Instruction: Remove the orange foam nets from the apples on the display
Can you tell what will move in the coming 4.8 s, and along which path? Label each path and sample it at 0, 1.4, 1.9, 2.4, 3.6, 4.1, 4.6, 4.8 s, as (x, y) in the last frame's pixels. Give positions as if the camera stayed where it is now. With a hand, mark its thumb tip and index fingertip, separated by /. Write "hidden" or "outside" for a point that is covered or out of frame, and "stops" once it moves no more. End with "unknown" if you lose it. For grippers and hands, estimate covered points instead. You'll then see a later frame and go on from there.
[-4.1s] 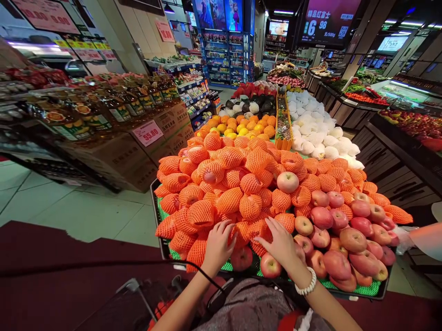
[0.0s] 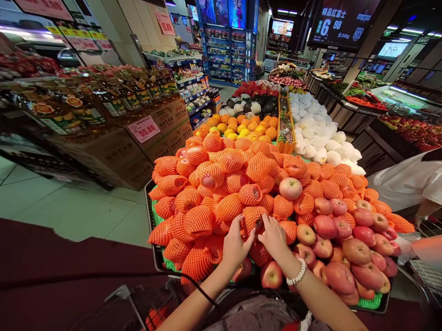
orange foam net: (198, 264) (198, 264) (198, 264) (198, 264) (200, 259) (215, 263) (237, 268) (240, 265)

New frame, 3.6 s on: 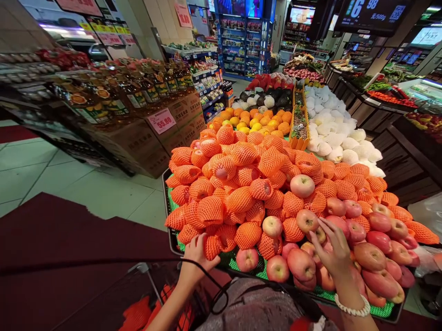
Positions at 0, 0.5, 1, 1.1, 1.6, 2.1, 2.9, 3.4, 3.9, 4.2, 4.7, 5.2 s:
orange foam net: (211, 246) (225, 251) (247, 258) (250, 256) (263, 245) (269, 245) (204, 219) hidden hidden hidden hidden hidden
pale red apple: hidden hidden hidden hidden hidden hidden (282, 252) (276, 249) (264, 255) (258, 259) (206, 248) (213, 248)
right hand: (313, 232)/(316, 219) (310, 238)/(305, 232) (276, 255)/(266, 251) (275, 258)/(264, 255) (281, 260)/(274, 237) (271, 258)/(275, 228) (274, 263)/(282, 238) (268, 260)/(280, 236) (265, 268)/(262, 239) (260, 274)/(257, 243) (270, 250)/(273, 234) (278, 243)/(282, 227)

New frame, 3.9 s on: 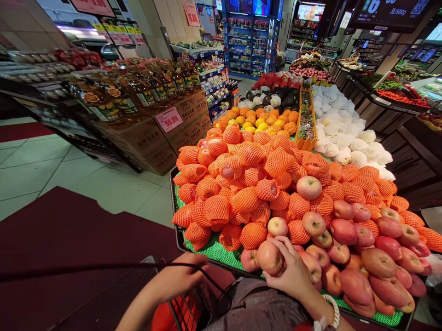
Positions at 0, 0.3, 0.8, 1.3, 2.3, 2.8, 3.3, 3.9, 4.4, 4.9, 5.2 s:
pale red apple: (270, 257) (264, 260) (212, 247) (218, 247) hidden hidden (221, 251) (221, 251) (221, 251) (222, 246) (231, 232)
orange foam net: (231, 236) (231, 236) (231, 236) (231, 236) (233, 241) (226, 245) (258, 265) (207, 240) hidden hidden hidden
pink-red apple: hidden hidden hidden hidden hidden hidden hidden (285, 273) (280, 264) (279, 270) (277, 269)
left hand: (213, 264)/(205, 276) (275, 287)/(266, 238) (219, 251)/(207, 237) (223, 251)/(216, 235) (239, 243)/(230, 226) (231, 247)/(217, 228) (246, 264)/(250, 241) (189, 237)/(189, 233) unknown
right hand: (270, 269)/(267, 240) (265, 276)/(263, 244) (276, 252)/(279, 236) (284, 245)/(288, 229) (281, 264)/(282, 248) (277, 265)/(275, 250) (277, 276)/(270, 261) (274, 283)/(287, 249) (271, 276)/(278, 243) (270, 281)/(275, 249) (269, 279)/(274, 248)

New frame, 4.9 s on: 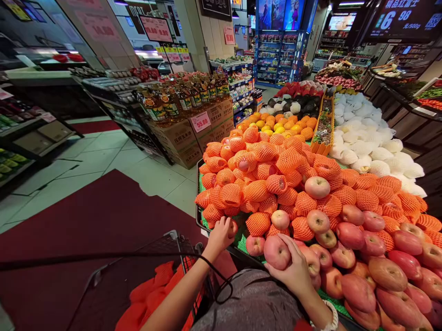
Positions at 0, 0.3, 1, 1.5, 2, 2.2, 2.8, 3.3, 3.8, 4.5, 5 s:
pale red apple: (231, 228) (240, 218) stops
pink-red apple: (277, 252) (276, 251) (275, 249) (266, 250) (226, 228) stops
small yellowish apple: (280, 219) (280, 219) (280, 219) (280, 219) (280, 219) (280, 219) (280, 219) (280, 219) (282, 224) (275, 220) (259, 224)
orange foam net: (258, 223) (258, 223) (258, 223) (258, 223) (258, 223) (258, 223) (258, 223) (258, 223) (262, 223) (238, 220) (233, 220)
left hand: (232, 235)/(232, 220) (240, 228)/(243, 215) (241, 228)/(247, 214) (271, 268)/(269, 233) (227, 234)/(224, 217) (229, 232)/(225, 215) (224, 234)/(226, 217) (226, 233)/(225, 218) (261, 233)/(263, 213) (235, 222)/(233, 208) (231, 224)/(226, 209)
right hand: (268, 262)/(277, 235) (268, 260)/(276, 234) (268, 259)/(274, 234) (270, 263)/(266, 233) (268, 254)/(272, 232) (269, 253)/(273, 232) (272, 248)/(276, 230) (279, 230)/(285, 215) (281, 231)/(287, 219) (270, 227)/(279, 215) (261, 229)/(257, 214)

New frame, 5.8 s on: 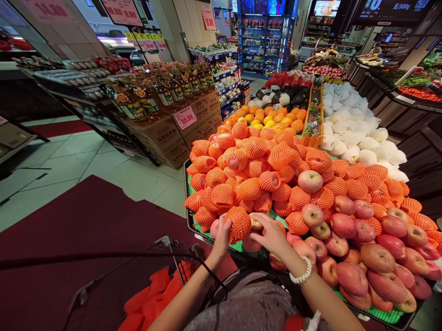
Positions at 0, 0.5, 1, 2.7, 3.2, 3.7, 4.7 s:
orange foam net: (237, 223) (269, 237) (280, 251) hidden hidden hidden hidden
pale yellow-green apple: hidden hidden hidden (299, 231) (315, 232) (304, 233) hidden
orange foam net: (272, 235) (272, 235) (272, 235) (272, 235) (277, 236) (273, 225) (261, 218)
right hand: (252, 235)/(250, 218) (274, 256)/(260, 250) (284, 258)/(280, 240) (286, 241)/(298, 216) (302, 233)/(312, 220) (296, 235)/(303, 224) (265, 235)/(259, 224)

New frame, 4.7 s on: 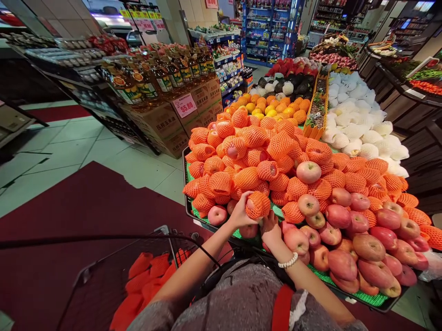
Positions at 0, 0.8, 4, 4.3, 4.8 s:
orange foam net: (258, 206) (235, 208) hidden hidden hidden
red apple: hidden hidden (286, 209) (269, 206) (269, 206)
left hand: (261, 218)/(253, 193) (241, 220)/(227, 196) unknown
right hand: (261, 222)/(256, 212) (299, 252)/(299, 235) (278, 214)/(289, 198) (270, 213)/(267, 203) (269, 212)/(268, 204)

